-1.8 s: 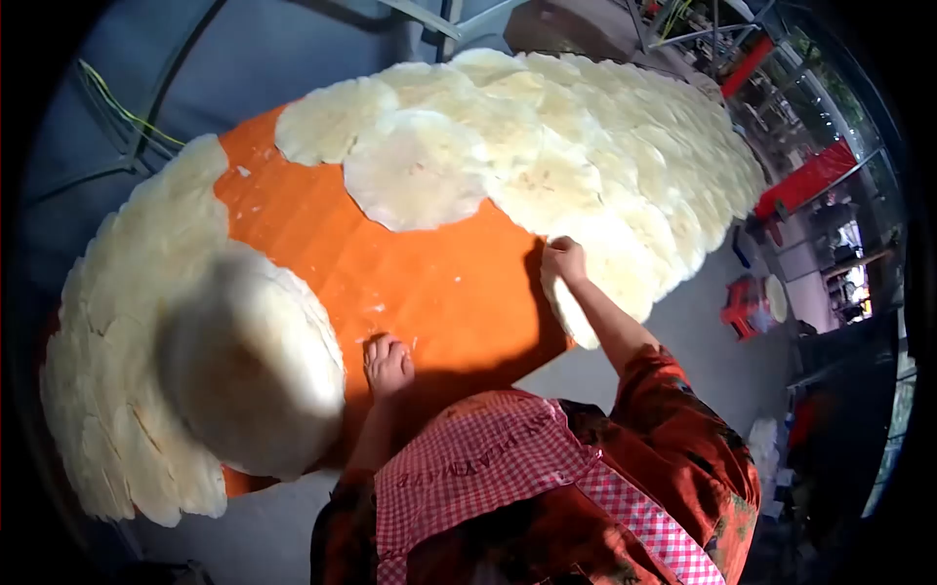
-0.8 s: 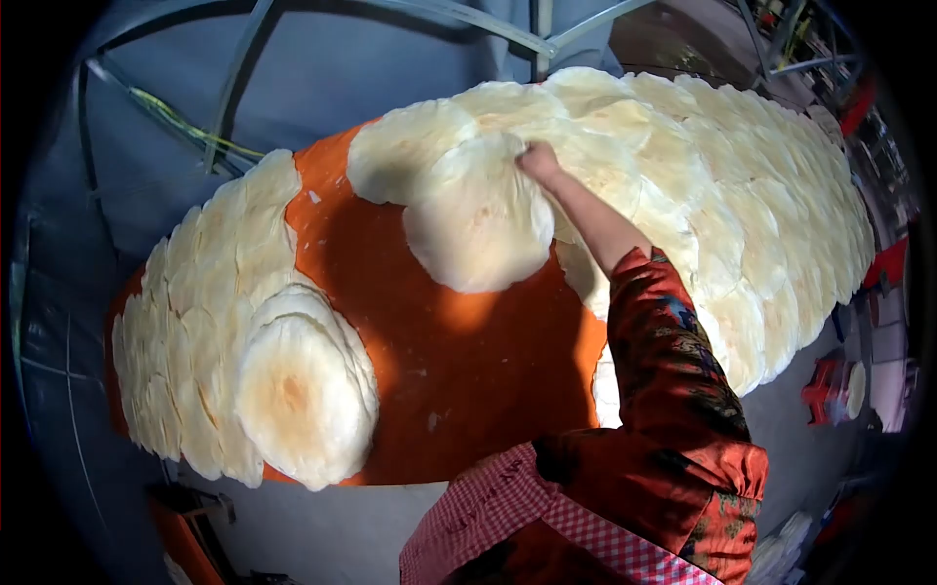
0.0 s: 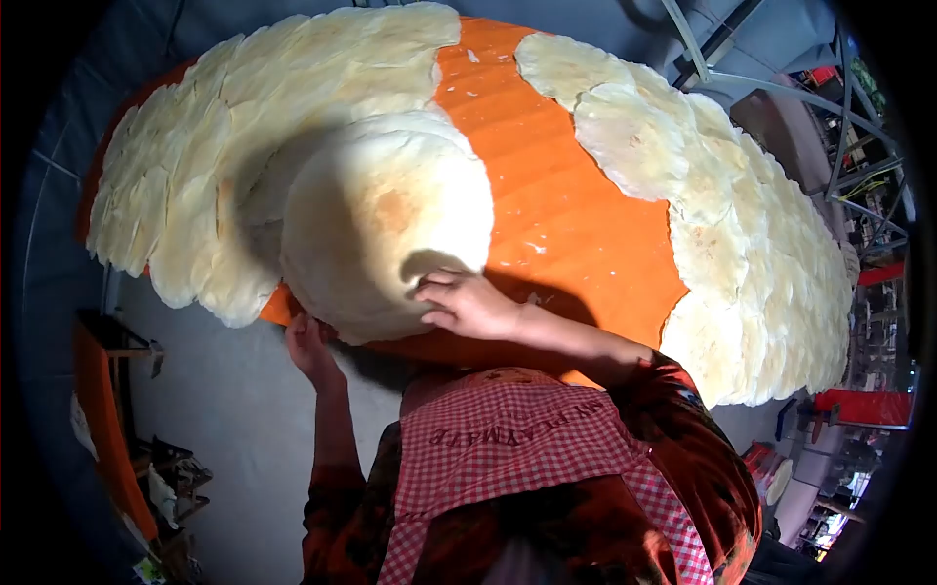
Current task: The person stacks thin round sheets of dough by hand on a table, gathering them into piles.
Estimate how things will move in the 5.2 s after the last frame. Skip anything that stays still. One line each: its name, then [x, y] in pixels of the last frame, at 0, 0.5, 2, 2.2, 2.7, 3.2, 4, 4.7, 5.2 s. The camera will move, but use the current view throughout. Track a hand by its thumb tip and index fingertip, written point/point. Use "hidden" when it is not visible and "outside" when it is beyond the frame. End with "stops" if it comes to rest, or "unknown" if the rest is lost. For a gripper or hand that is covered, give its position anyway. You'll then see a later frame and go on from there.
thick stack of round dough sheets: [387, 227] [387, 230] [390, 222] [389, 220] [387, 221] [431, 145] [366, 199] stops
left hand: [310, 321]/[307, 314] [305, 318]/[301, 313] [334, 284]/[335, 259] [337, 281]/[337, 257] [347, 224]/[340, 202] [260, 175]/[277, 123] [256, 249]/[256, 235] [290, 227]/[299, 222] [309, 236]/[311, 226]
right hand: [432, 317]/[424, 297] [423, 284]/[432, 261] [461, 211]/[437, 204] [438, 205]/[414, 201] [401, 231]/[387, 227] [312, 175]/[318, 165] [288, 275]/[305, 231] [301, 242]/[314, 230] [314, 246]/[318, 243]

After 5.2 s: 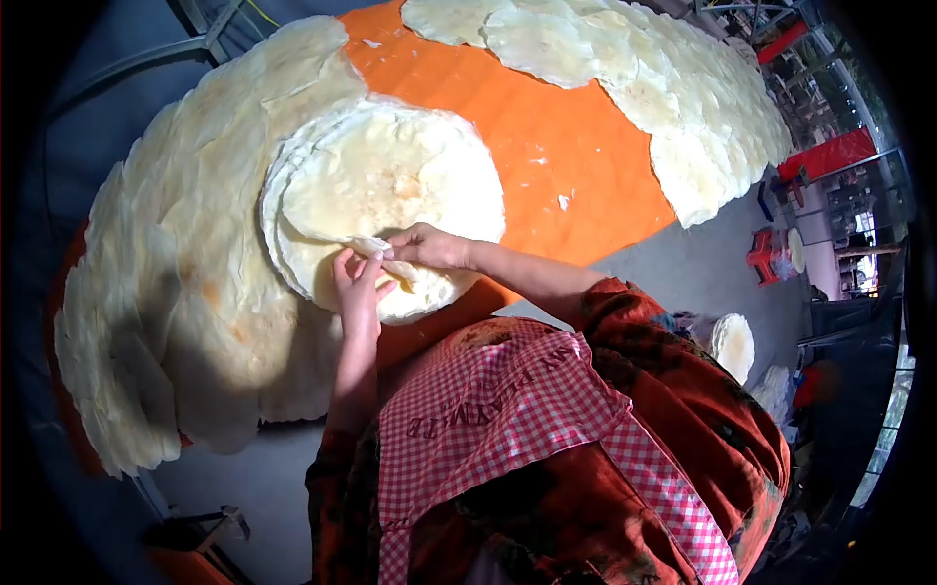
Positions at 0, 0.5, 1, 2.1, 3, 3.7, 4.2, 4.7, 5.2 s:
small stack of browned dough sheets: [389, 187] [401, 182] [394, 178] [368, 189] [329, 99] [358, 183] [349, 190] [376, 188] [384, 198]
left hand: [375, 252]/[358, 248] [368, 245]/[341, 222] [274, 291]/[311, 239] [374, 263]/[362, 253] [364, 269]/[359, 266] [347, 282]/[357, 269] [360, 268]/[371, 256] [327, 295]/[306, 291] [341, 295]/[333, 281]
right hand: [387, 257]/[380, 257] [463, 275]/[435, 234] [355, 235]/[359, 221] [396, 274]/[367, 243] [360, 46]/[363, 46] [382, 234]/[365, 224] [377, 248]/[349, 227] [411, 250]/[394, 239] [371, 294]/[369, 270]

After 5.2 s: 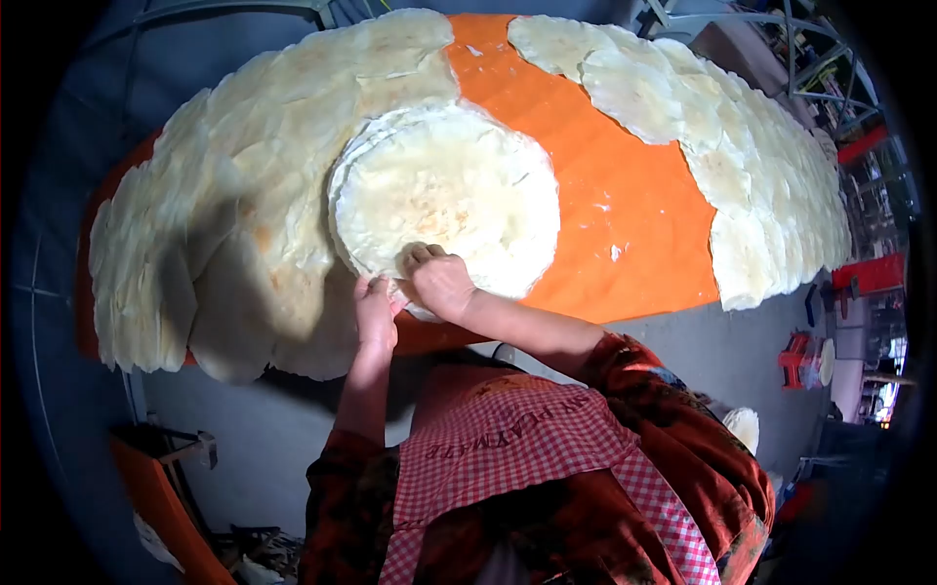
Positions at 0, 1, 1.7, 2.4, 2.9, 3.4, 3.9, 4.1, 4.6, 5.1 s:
small stack of browned dough sheets: [449, 202] [446, 188] [437, 208] [430, 147] [442, 205] [457, 128] [445, 195] [437, 201] [429, 158] [429, 200]
left hand: [383, 277]/[380, 263] [359, 238]/[347, 218] [378, 268]/[383, 260] [371, 257]/[362, 243] [381, 269]/[380, 256] [404, 276]/[395, 255] [375, 263]/[369, 251] [380, 260]/[385, 246] [366, 260]/[362, 255] [366, 268]/[370, 253]
right hand: [411, 285]/[416, 263] [447, 256]/[438, 244] [415, 296]/[421, 268] [448, 223]/[440, 217] [434, 286]/[433, 259] [499, 119]/[496, 118] [438, 260]/[438, 252] [409, 283]/[420, 248] [433, 224]/[431, 220] [404, 277]/[409, 252]

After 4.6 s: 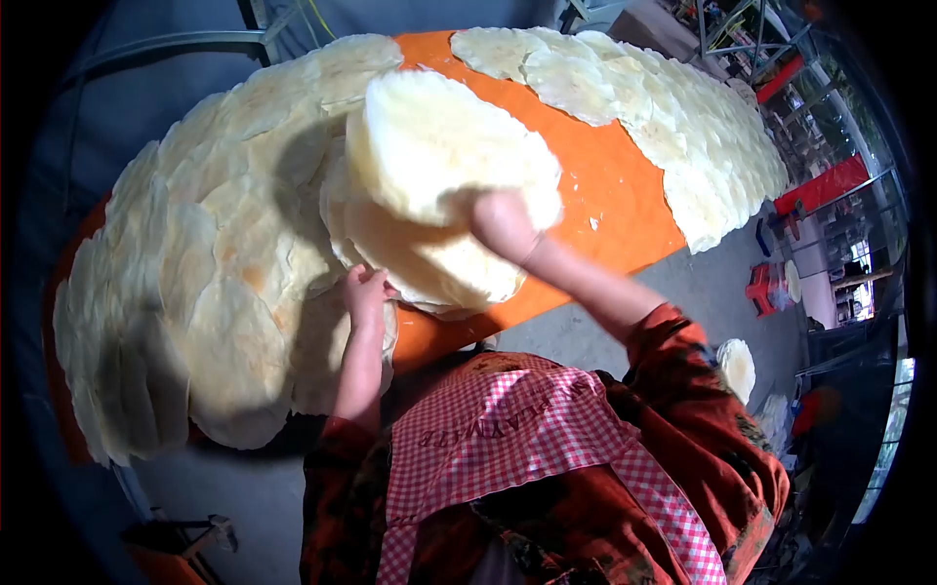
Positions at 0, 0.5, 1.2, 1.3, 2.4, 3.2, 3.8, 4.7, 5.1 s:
small stack of browned dough sheets: [454, 152] [444, 197] [449, 196] [450, 195] [501, 5] [452, 217] [451, 222] [445, 127] [449, 211]
left hand: [385, 271]/[379, 267] [396, 273]/[394, 259] [405, 268]/[386, 255] [406, 271]/[388, 255] [412, 276]/[404, 267] [395, 267]/[410, 254] [416, 284]/[421, 277] [341, 229]/[347, 213] [379, 249]/[377, 250]
right hand: [467, 212]/[463, 209] [433, 275]/[431, 251] [446, 263]/[435, 245] [445, 262]/[436, 246] outside [455, 303]/[453, 275] [481, 165]/[493, 138] [530, 62]/[533, 59] [523, 179]/[515, 187]

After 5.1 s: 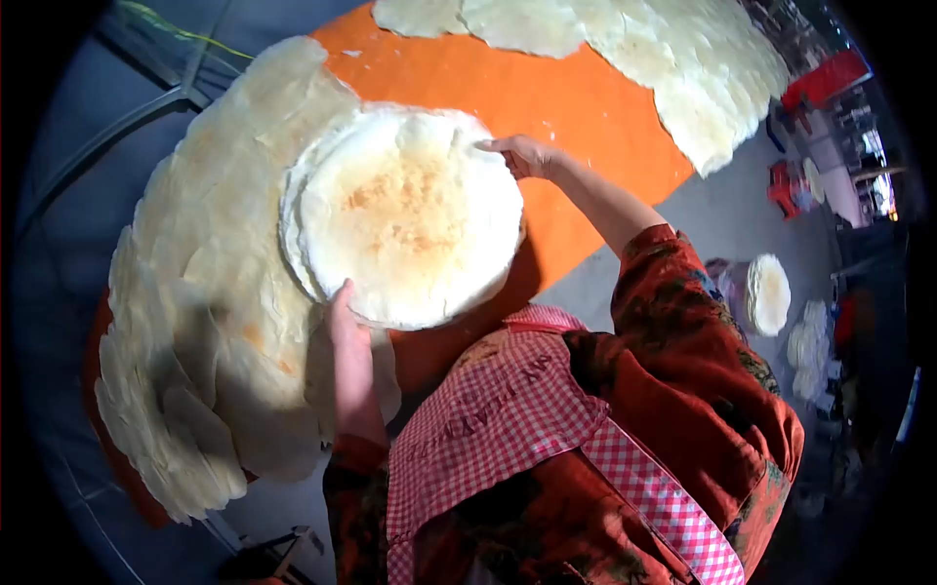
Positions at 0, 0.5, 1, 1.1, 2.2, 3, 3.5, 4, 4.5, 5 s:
small stack of browned dough sheets: [408, 216] [413, 220] [413, 234] [411, 225] [606, 151] [596, 155] stops
thin bunch of pale dough sheets: hidden hidden hidden hidden hidden [422, 227] [380, 245] [379, 235] [390, 218] [445, 42]
left hand: [348, 281]/[350, 276] [349, 276]/[350, 270] [337, 287]/[345, 280] [343, 283]/[344, 283] [560, 186]/[548, 178] [407, 340]/[398, 338] [342, 316]/[351, 312] [347, 303]/[344, 299] [367, 293]/[364, 283] [360, 314]/[353, 306]
right hand: [480, 155]/[476, 164] [518, 266]/[521, 302] [503, 193]/[488, 205] [484, 207]/[489, 205] [662, 174]/[671, 165] [497, 276]/[483, 243] [403, 325]/[386, 293] [376, 321]/[372, 277] [364, 290]/[365, 276] outside

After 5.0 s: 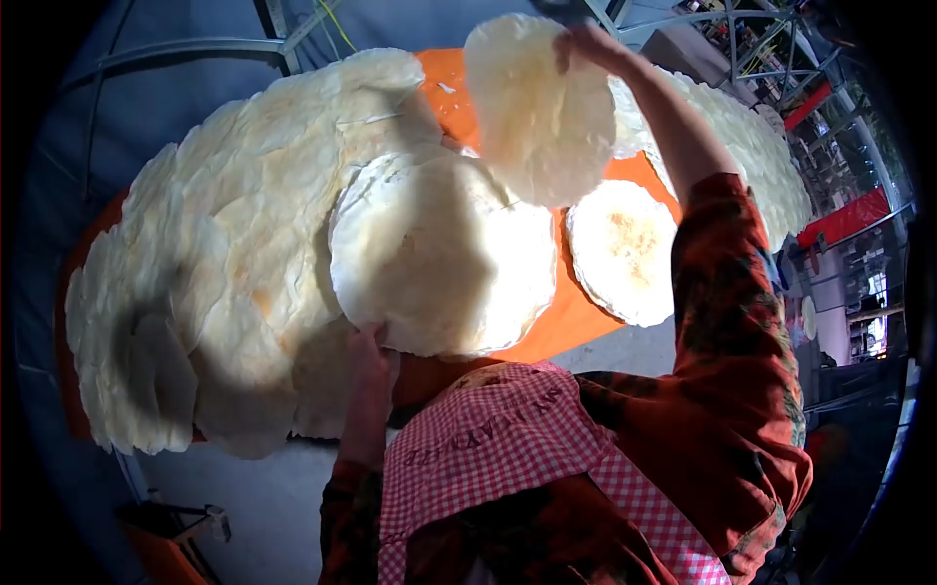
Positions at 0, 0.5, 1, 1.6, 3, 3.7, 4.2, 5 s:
thin bunch of pale dough sheets: [539, 111] [435, 253] [442, 238] [449, 228] [456, 215] [468, 166] [486, 161] [449, 263]
left hand: [377, 320]/[371, 311] [373, 324]/[373, 318] [411, 327]/[412, 309] [376, 310]/[366, 297] [432, 292]/[432, 293] [403, 252]/[397, 231] [374, 274]/[376, 275] [399, 339]/[409, 333]
right hand: [558, 44]/[555, 51] [396, 306]/[394, 294] [419, 249]/[424, 238] [455, 292]/[442, 278] [473, 278]/[455, 263] [513, 177]/[504, 176] [493, 201]/[473, 197] [444, 322]/[444, 317]

